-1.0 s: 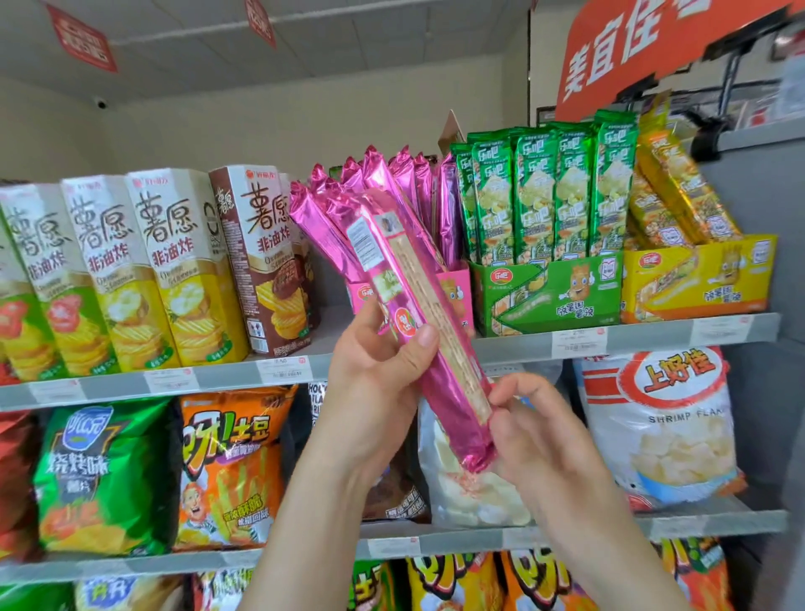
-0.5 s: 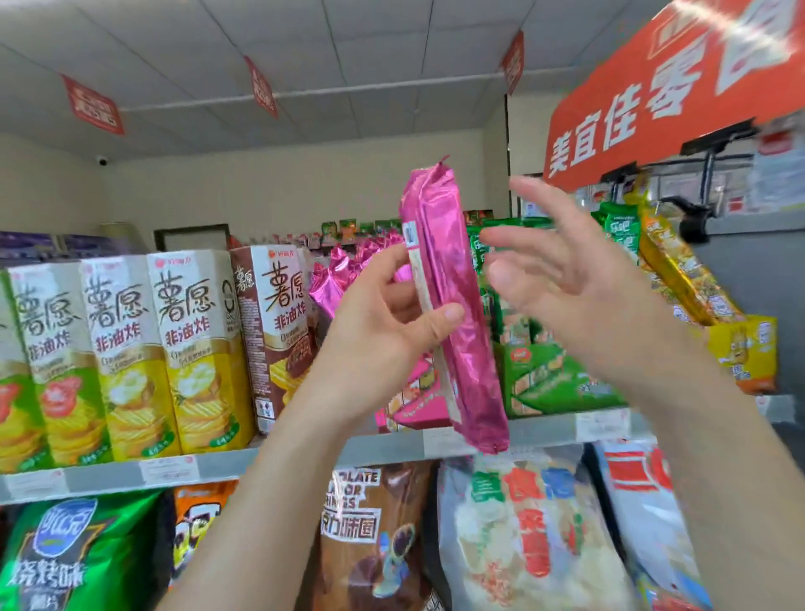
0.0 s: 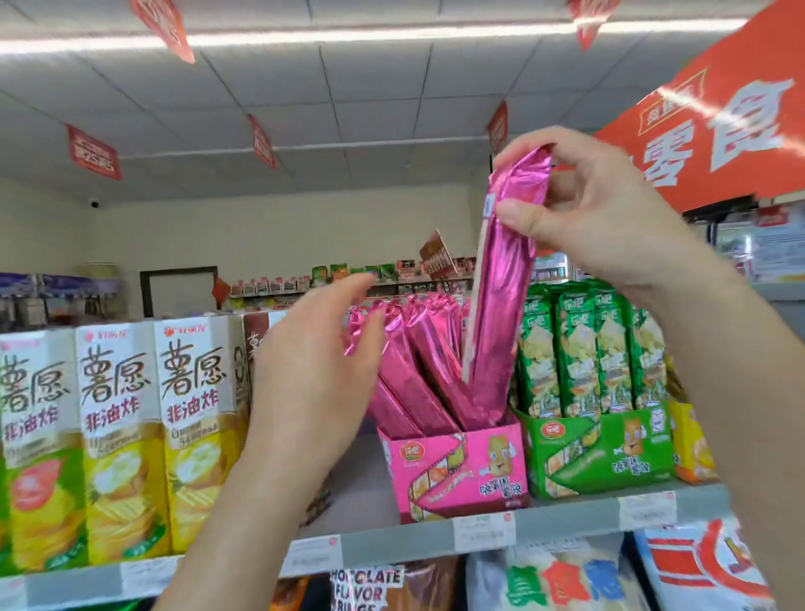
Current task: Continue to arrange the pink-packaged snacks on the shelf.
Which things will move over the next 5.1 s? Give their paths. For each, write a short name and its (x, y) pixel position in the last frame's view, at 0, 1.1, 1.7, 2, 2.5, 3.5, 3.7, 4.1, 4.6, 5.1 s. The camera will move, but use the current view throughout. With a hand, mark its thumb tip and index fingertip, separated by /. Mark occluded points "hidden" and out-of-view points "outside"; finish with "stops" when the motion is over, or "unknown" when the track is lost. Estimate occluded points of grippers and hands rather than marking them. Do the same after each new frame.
pink foil snack pack: (502, 285) (473, 352) (471, 363) stops
pink foil snack pack: (384, 397) (381, 362) (349, 322) (386, 424) (397, 486) (415, 454) (407, 451) (396, 421) (393, 436) (327, 423)
left hand: (384, 314)/(373, 272) (393, 311)/(365, 265) (351, 244)/(306, 191) (367, 324)/(335, 292) (320, 340)/(330, 374) (409, 448)/(422, 411) (396, 451)/(426, 425) (461, 484)/(405, 406) (399, 408)/(337, 327) (287, 362)/(253, 313)
right hand: (494, 217)/(498, 170) (453, 303)/(445, 291) (455, 292)/(442, 257) (390, 495)/(382, 423) (405, 542)/(391, 495) (475, 532)/(395, 536) (497, 548)/(418, 560) (473, 600)/(455, 506) (435, 595)/(484, 547) (447, 546)/(429, 525)

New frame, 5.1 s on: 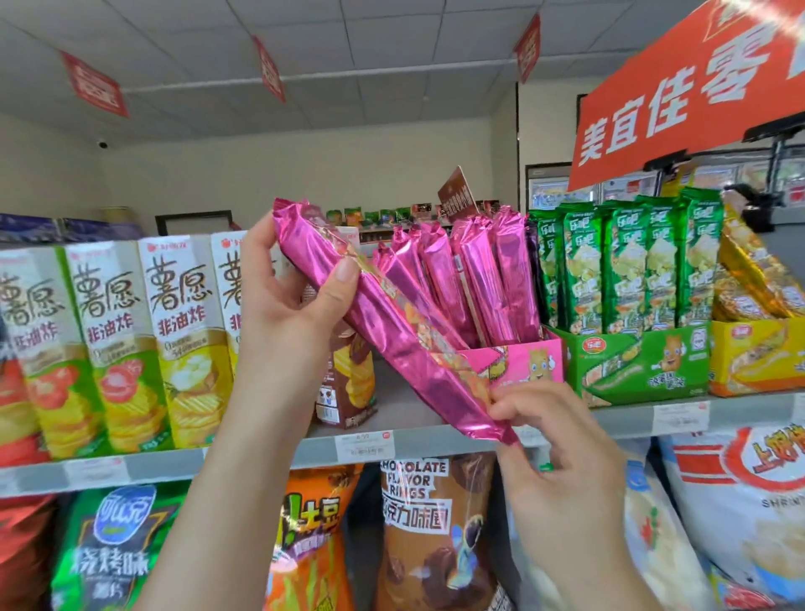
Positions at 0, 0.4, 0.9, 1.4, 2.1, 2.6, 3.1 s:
pink foil snack pack: (390, 324) (322, 290) (336, 242) (442, 291) hidden hidden hidden
pink display box of snack packs: (506, 372) (506, 372) (506, 372) (506, 372) (479, 368) (495, 359) (497, 371)
left hand: (351, 264)/(313, 219) (301, 247)/(241, 193) (327, 210)/(256, 149) (459, 279)/(435, 230) (448, 377)/(450, 345) (462, 362)/(444, 362) (420, 365)/(430, 356)
right hand: (497, 437)/(488, 413) (433, 273)/(416, 234) (448, 266)/(449, 232) (505, 257)/(495, 222) (470, 356)/(466, 345) (557, 367)/(539, 353) (579, 344)/(579, 329)

